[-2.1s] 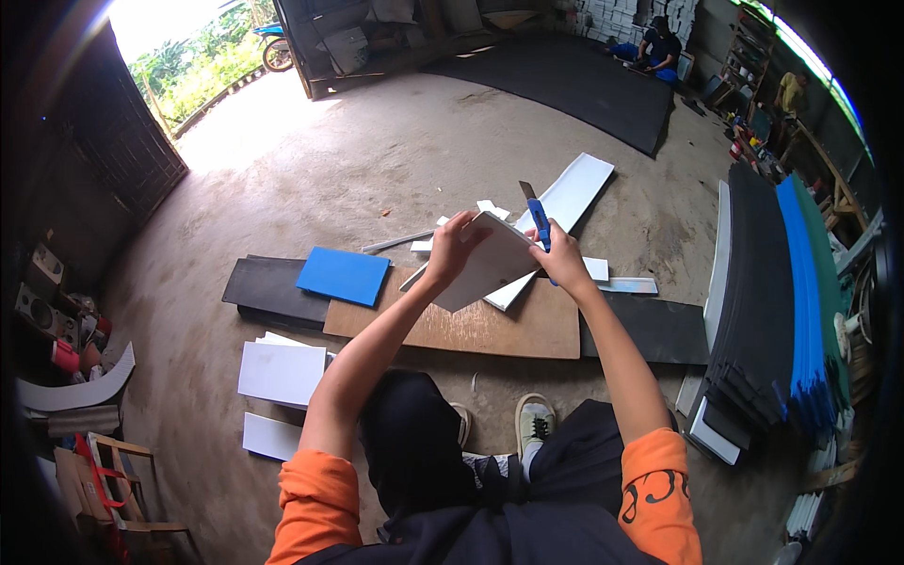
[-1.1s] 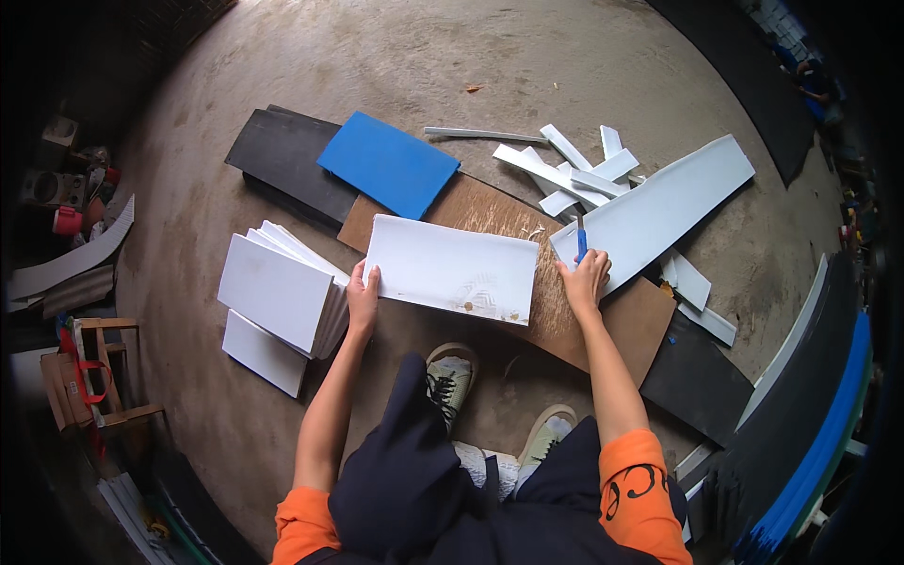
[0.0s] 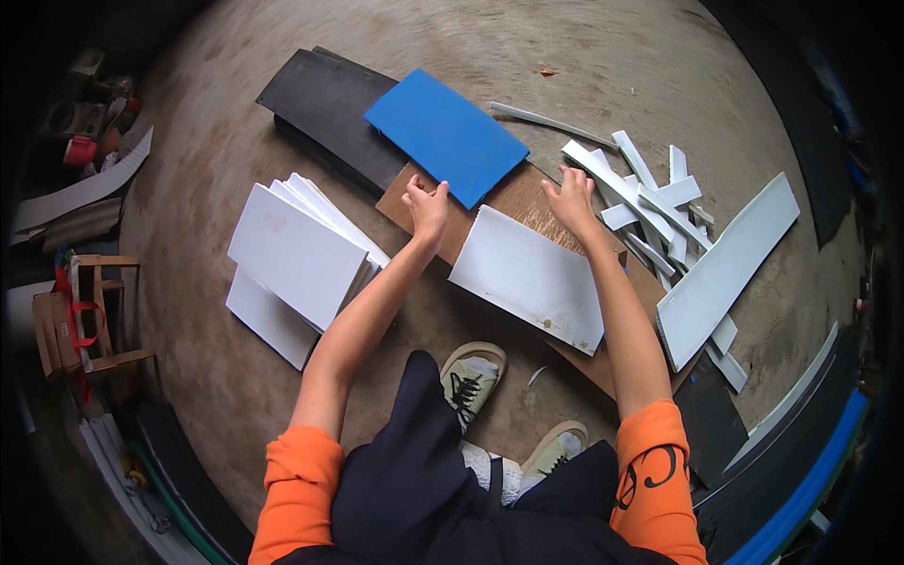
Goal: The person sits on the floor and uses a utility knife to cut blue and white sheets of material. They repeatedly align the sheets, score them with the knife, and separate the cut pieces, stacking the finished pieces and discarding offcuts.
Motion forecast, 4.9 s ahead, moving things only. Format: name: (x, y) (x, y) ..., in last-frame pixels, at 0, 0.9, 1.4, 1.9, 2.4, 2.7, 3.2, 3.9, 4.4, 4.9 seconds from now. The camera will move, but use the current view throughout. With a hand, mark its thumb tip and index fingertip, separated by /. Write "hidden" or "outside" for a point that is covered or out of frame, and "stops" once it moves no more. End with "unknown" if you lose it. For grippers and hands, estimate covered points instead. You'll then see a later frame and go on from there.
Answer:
white rectangular foam piece: (528, 277) (548, 293) (562, 230) (592, 272) (592, 272) (580, 257) (572, 252) stops
blue rectangular sheet: (446, 137) (467, 214) (478, 207) (536, 234) (532, 233) (523, 230) (519, 235) (528, 236) stops
blue utility knife: (561, 185) (617, 285) (585, 326) (607, 351) (628, 350) stops
left hand: (443, 183)/(412, 179) (450, 264)/(443, 244) (451, 251)/(444, 230) (508, 269)/(494, 244) (505, 268)/(489, 246) (491, 264)/(479, 242) (480, 261)/(474, 236) (504, 271)/(473, 215) (506, 274)/(474, 220) unknown
right hand: (540, 185)/(561, 169) (556, 319)/(582, 263) (558, 281)/(606, 265) (615, 331)/(648, 314) (623, 307)/(649, 294) (584, 280)/(590, 271) (567, 288)/(573, 280) stops

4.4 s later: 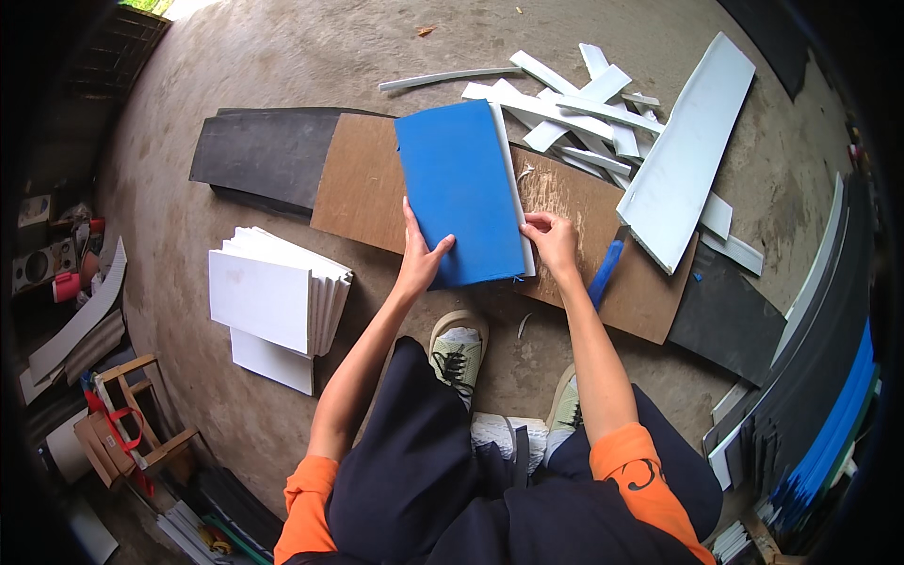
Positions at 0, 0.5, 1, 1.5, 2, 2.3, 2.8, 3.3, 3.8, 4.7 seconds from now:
blue utility knife: (606, 271) (606, 271) (606, 271) (606, 271) (606, 271) (606, 271) (606, 271) (606, 271) (606, 271) (517, 121)
right hand: (523, 226)/(525, 218) (523, 226)/(525, 218) (523, 227)/(525, 219) (523, 226)/(524, 218) (524, 226)/(525, 218) (523, 227)/(524, 218) (521, 219)/(524, 213) (510, 224)/(525, 214) (537, 227)/(555, 221) (521, 136)/(532, 133)

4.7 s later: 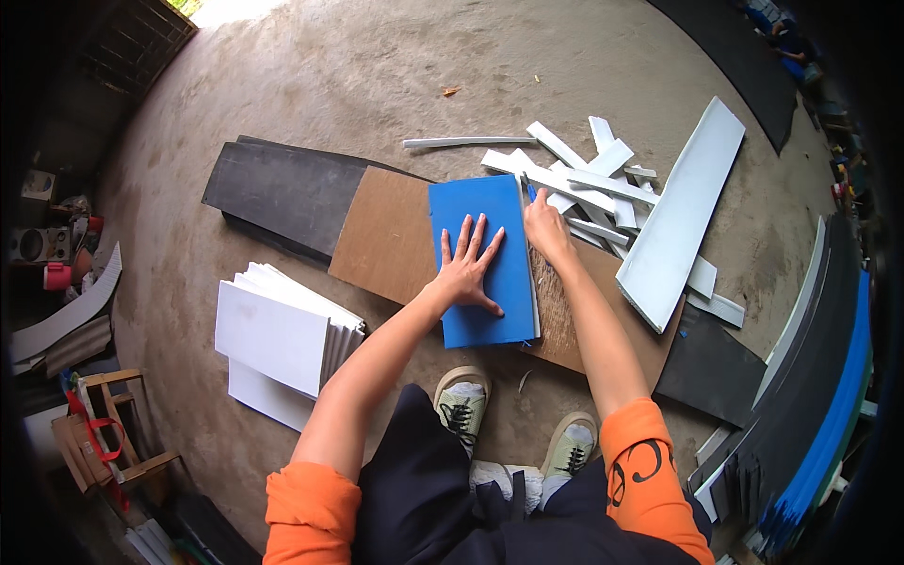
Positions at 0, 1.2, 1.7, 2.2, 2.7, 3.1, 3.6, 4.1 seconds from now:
blue utility knife: (533, 195) (542, 207) (520, 180) (527, 265) (544, 214) (523, 192) (549, 333) (522, 192)
right hand: (532, 207)/(541, 204) (541, 217)/(550, 222) (527, 191)/(530, 190) (530, 276)/(535, 272) (546, 229)/(554, 230) (525, 205)/(530, 205) (548, 342)/(558, 342) (521, 199)/(530, 202)

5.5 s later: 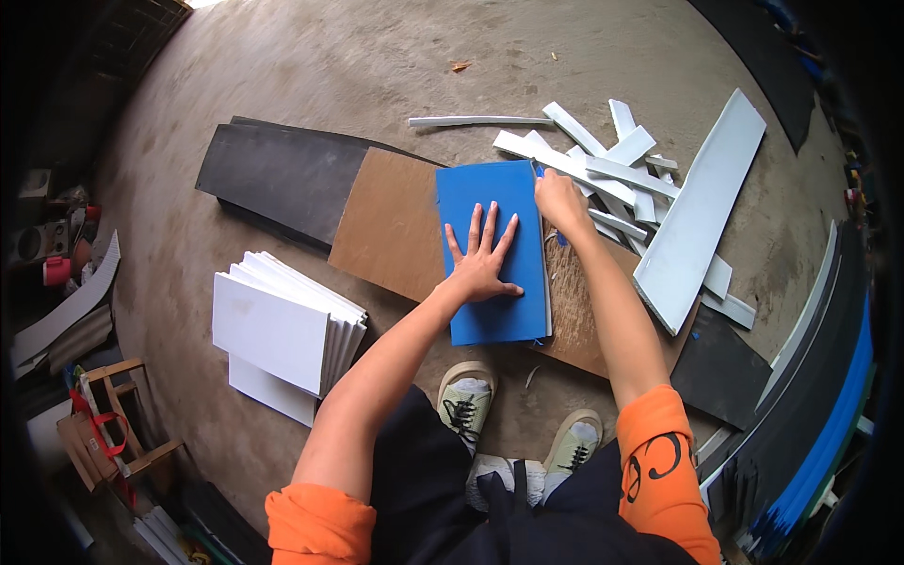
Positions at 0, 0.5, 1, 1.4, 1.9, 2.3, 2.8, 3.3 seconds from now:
white rectangular foam piece: (545, 257) (545, 257) (545, 257) (544, 242) (620, 431) (592, 462) (587, 451) (598, 453)
blue rectangular sheet: (492, 251) (492, 251) (492, 251) (492, 245) (421, 307) stops
blue utility knife: (542, 181) (547, 338) (566, 271) (582, 264) (696, 334) (659, 369) (660, 325) (643, 323)
right hand: (540, 179)/(547, 185) (548, 338)/(555, 338) (550, 276)/(564, 271) (558, 271)/(575, 268) (669, 330)/(686, 318) (664, 364)/(667, 343) (645, 354)/(658, 336) (634, 340)/(634, 339)

